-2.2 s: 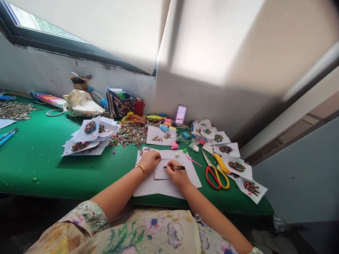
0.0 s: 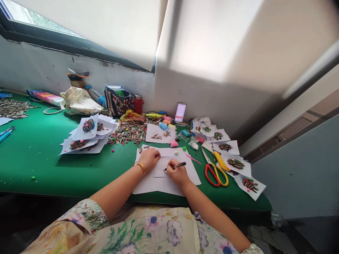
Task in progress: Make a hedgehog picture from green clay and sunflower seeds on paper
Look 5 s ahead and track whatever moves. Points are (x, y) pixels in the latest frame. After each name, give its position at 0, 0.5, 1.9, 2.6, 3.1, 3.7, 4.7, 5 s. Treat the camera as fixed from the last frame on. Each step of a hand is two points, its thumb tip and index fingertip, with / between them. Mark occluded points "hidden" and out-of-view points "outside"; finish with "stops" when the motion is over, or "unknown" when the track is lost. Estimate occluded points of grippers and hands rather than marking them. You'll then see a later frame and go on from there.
black pen: (175, 167) (174, 165) (177, 166) (174, 165) (175, 163) (183, 166) (178, 170) (178, 170)
right hand: (170, 167)/(169, 169) (168, 163)/(167, 166) (171, 165)/(170, 168) (168, 164)/(166, 165) (170, 161)/(168, 163) (177, 164)/(176, 166) (170, 170)/(169, 171) (171, 170)/(170, 171)

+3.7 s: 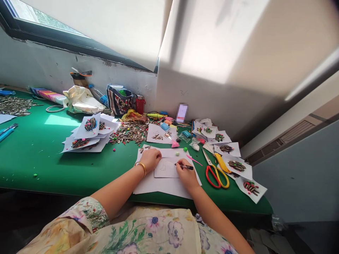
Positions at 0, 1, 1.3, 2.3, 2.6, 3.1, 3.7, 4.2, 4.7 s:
right hand: (178, 164)/(177, 167) (172, 170)/(170, 172) (172, 170)/(171, 172) (182, 168)/(181, 170) (182, 168)/(181, 171) (178, 168)/(177, 171) (175, 170)/(174, 173) stops

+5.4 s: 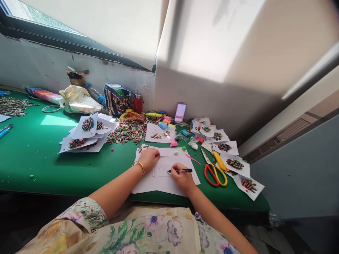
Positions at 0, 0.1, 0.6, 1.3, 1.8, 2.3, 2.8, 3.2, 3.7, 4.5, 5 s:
black pen: (180, 171) (180, 171) (181, 170) (184, 169) (184, 168) (185, 169) (185, 168) (186, 169) (176, 165) (175, 165) (181, 163)
right hand: (173, 170)/(172, 172) (173, 170)/(172, 173) (174, 170)/(173, 172) (177, 168)/(176, 170) (178, 168)/(177, 171) (178, 168)/(178, 171) (179, 168)/(178, 170) (179, 166)/(177, 167) (169, 163)/(167, 166) (169, 165)/(167, 167) (173, 160)/(171, 161)

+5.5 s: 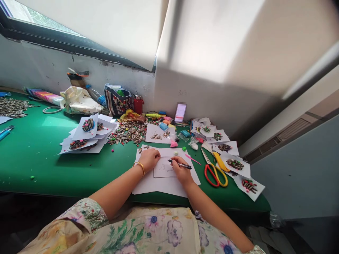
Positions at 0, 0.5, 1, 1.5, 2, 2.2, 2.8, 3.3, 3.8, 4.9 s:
black pen: (180, 164) (176, 167) (178, 167) (190, 164) (187, 165) (187, 164) (187, 164) (187, 165) (187, 164) (190, 160)
right hand: (174, 161)/(171, 160) (168, 167)/(165, 169) (171, 165)/(168, 167) (182, 163)/(180, 164) (181, 165)/(179, 167) (181, 165)/(179, 167) (181, 165)/(179, 167) (181, 165)/(179, 167) (181, 165)/(179, 167) (182, 157)/(182, 157)

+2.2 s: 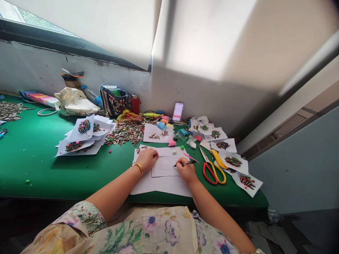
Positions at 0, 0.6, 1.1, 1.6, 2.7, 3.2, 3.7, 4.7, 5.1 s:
black pen: (185, 164) (185, 163) (185, 164) (185, 163) (188, 160) (179, 161) (172, 162) (174, 161) (179, 158)
right hand: (179, 164)/(177, 166) (179, 164)/(177, 166) (179, 164)/(177, 166) (179, 165)/(177, 167) (180, 156)/(180, 156) (172, 159)/(171, 159) (167, 162)/(165, 164) (169, 161)/(168, 162) (174, 156)/(172, 157)

